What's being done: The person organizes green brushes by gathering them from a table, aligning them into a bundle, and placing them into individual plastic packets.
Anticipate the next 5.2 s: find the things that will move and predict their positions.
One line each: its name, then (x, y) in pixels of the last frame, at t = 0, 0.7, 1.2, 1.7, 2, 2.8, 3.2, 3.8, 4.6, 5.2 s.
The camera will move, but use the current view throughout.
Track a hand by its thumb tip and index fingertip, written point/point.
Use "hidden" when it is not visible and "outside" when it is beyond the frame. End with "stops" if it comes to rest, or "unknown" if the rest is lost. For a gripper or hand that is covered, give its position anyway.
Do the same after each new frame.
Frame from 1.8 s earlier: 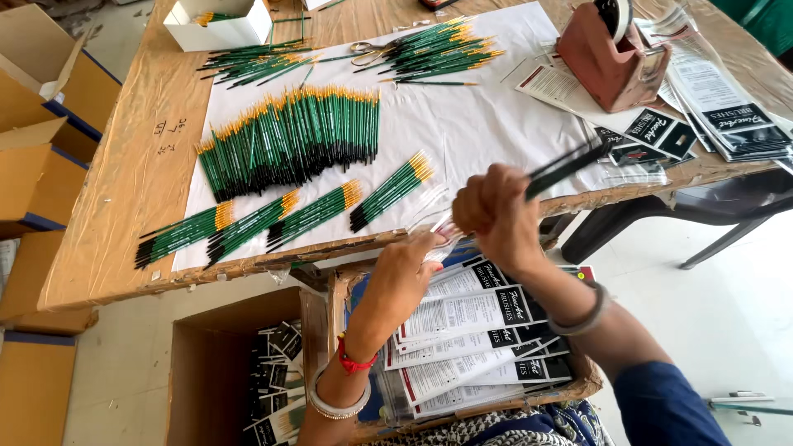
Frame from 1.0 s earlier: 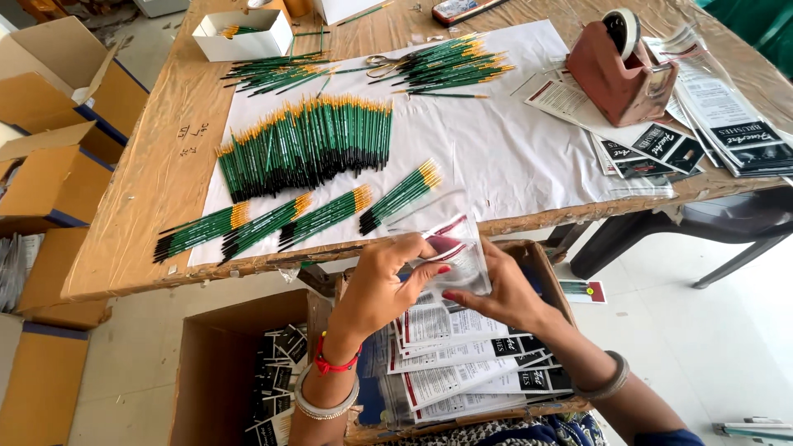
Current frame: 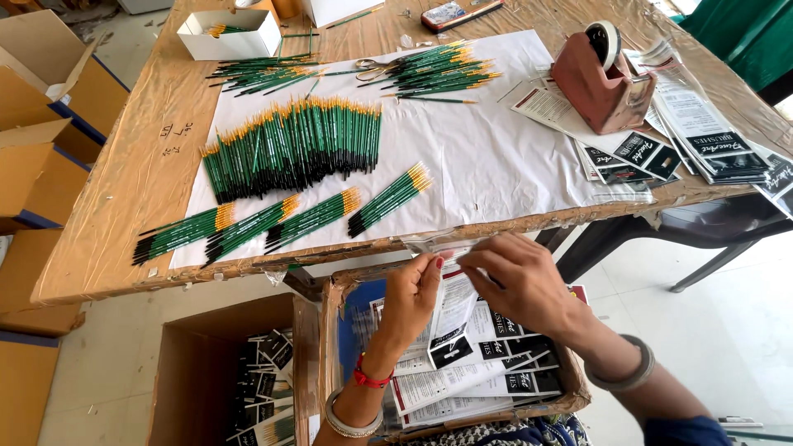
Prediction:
bundle of green brushes: (388, 201) (388, 201) (388, 201) (388, 201) (388, 201) (388, 201) (398, 215) (535, 200) hidden hidden
clear printed brush packet: (456, 304) (460, 282) (460, 301) (462, 284) (483, 272) (538, 141) stops
clear printed brush packet: (419, 291) (437, 308) (424, 272) (428, 270) (410, 260) (467, 328) (451, 320) (440, 260) (442, 295) (464, 338)
left hand: (441, 264)/(451, 255) (447, 278)/(457, 258) (435, 281)/(439, 270) (443, 280)/(442, 273) (423, 270)/(416, 256) (462, 340)/(451, 338) (450, 336)/(446, 328) (434, 278)/(436, 260) (432, 286)/(412, 267) (458, 296)/(462, 287)
right hand: (478, 259)/(477, 244) (607, 216)/(600, 200) (494, 265)/(493, 267) (500, 262)/(497, 257) (509, 278)/(501, 269) (418, 225)/(405, 217) (413, 216)/(410, 208) (522, 202)/(495, 228) (451, 325)/(445, 303) (471, 350)/(464, 337)

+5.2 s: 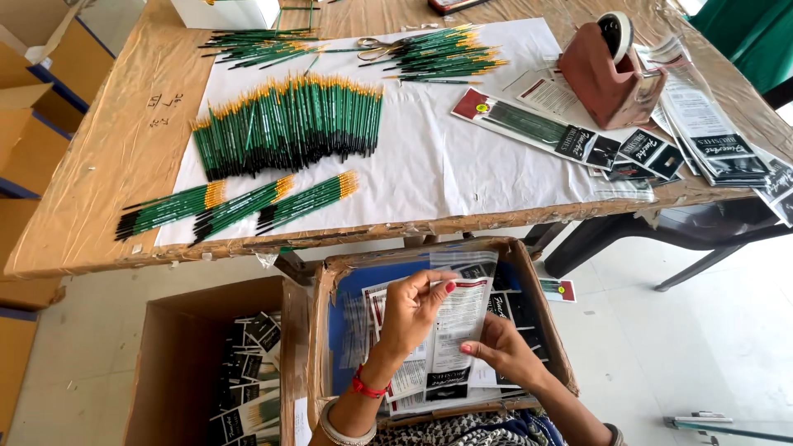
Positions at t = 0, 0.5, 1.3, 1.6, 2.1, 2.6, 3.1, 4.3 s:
clear printed brush packet: (455, 328) (466, 338) (468, 352) (463, 352) (459, 352) (478, 360) (535, 103) (522, 120)
left hand: (451, 285)/(455, 277) (461, 294)/(468, 276) (455, 316)/(455, 288) (441, 317)/(443, 311) (428, 326)/(438, 319) (419, 330)/(418, 332) (422, 307)/(423, 308) (722, 105)/(712, 109)
right hand: (461, 341)/(454, 328) (477, 283)/(475, 261) (531, 303)/(523, 275) (490, 308)/(492, 305) (501, 310)/(487, 311) (491, 354)/(485, 342) (522, 257)/(519, 224) (718, 163)/(710, 148)

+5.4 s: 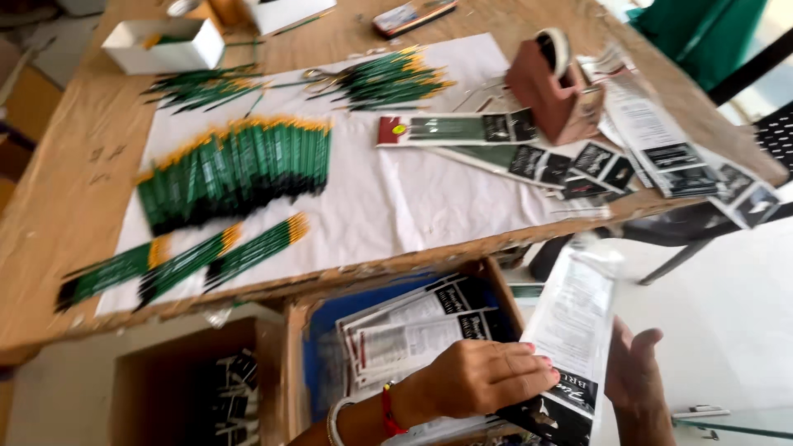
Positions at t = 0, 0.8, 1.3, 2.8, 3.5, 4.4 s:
bundle of green brushes: (256, 249) (256, 249) (256, 249) (369, 288) (346, 317) hidden
clear printed brush packet: (567, 341) (383, 409) (380, 428) (347, 341) (343, 336) (413, 369)
clear printed brush packet: hidden hidden hidden hidden (323, 286) (358, 355)
left hand: (536, 386)/(550, 369) (379, 360)/(365, 328) (363, 386)/(358, 367) (353, 326)/(357, 297) (353, 327)/(343, 323) (369, 340)/(386, 308)
right hand: (670, 341)/(566, 294) (393, 397)/(387, 345) (337, 325)/(356, 337) (347, 277)/(362, 299) (404, 319)/(410, 271) (421, 359)/(414, 354)

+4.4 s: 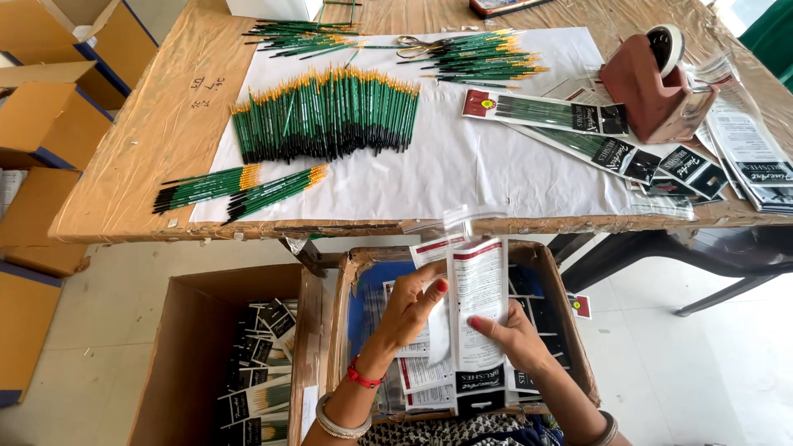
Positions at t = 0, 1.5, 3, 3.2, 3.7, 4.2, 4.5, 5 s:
bundle of green brushes: (275, 192) (275, 192) (275, 192) (275, 192) (275, 192) (272, 187) (283, 204) (529, 164)
clear printed brush packet: (478, 320) (455, 345) (629, 249) (544, 172) (549, 149) stops
clear printed brush packet: (431, 297) (425, 290) (364, 281) (391, 282) (419, 360) (408, 345) (407, 343) (430, 316)
left hand: (446, 284)/(461, 261) (444, 302)/(453, 285) (366, 264)/(362, 241) (393, 275)/(389, 250) (419, 321)/(414, 302) (395, 332)/(395, 321) (390, 323)/(391, 314) (412, 296)/(406, 269)
right hand: (473, 322)/(465, 318) (498, 304)/(495, 284) (613, 229)/(616, 217) (517, 213)/(522, 177) (404, 278)/(413, 284) (292, 204)/(298, 177) (295, 197)/(295, 193) (517, 159)/(508, 191)

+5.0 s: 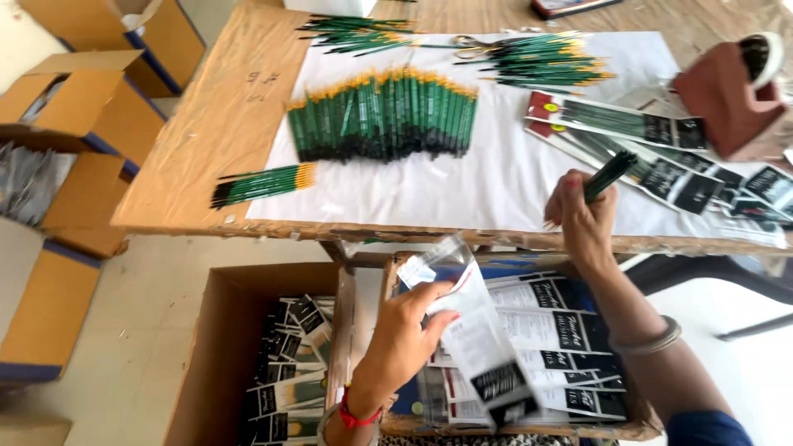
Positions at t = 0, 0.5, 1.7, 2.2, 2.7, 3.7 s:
bundle of green brushes: (601, 181) (541, 242) hidden hidden hidden hidden
clear printed brush packet: (477, 334) (464, 274) (502, 366) (506, 381) (515, 386) (503, 400)
left hand: (458, 312)/(453, 283) (496, 298)/(495, 282) (508, 311)/(513, 300) (520, 324)/(526, 303) (528, 347)/(538, 320) (478, 367)/(494, 366)
right hand: (579, 173)/(563, 205) (495, 233)/(501, 253) (501, 386)/(502, 366) (530, 326)/(525, 296) (620, 303)/(617, 297) (565, 364)/(557, 368)

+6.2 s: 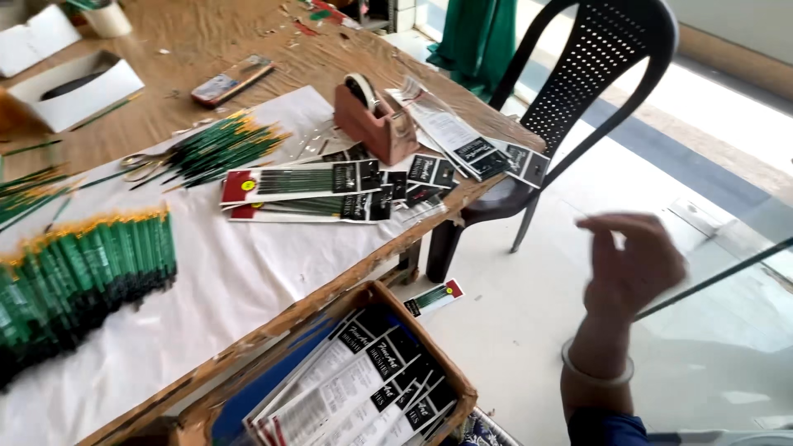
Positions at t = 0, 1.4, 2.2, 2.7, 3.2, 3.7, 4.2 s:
clear printed brush packet: hidden (471, 132) (471, 136) (492, 176) (342, 382) outside outside
left hand: (220, 443)/(226, 414) (480, 133)/(476, 138) (512, 158)/(507, 164) (444, 153)/(448, 126) outside outside outside
right hand: (599, 223)/(604, 218) (518, 151)/(510, 140) (468, 152)/(461, 143) (483, 243)/(471, 240) (351, 392)/(337, 362) outside outside

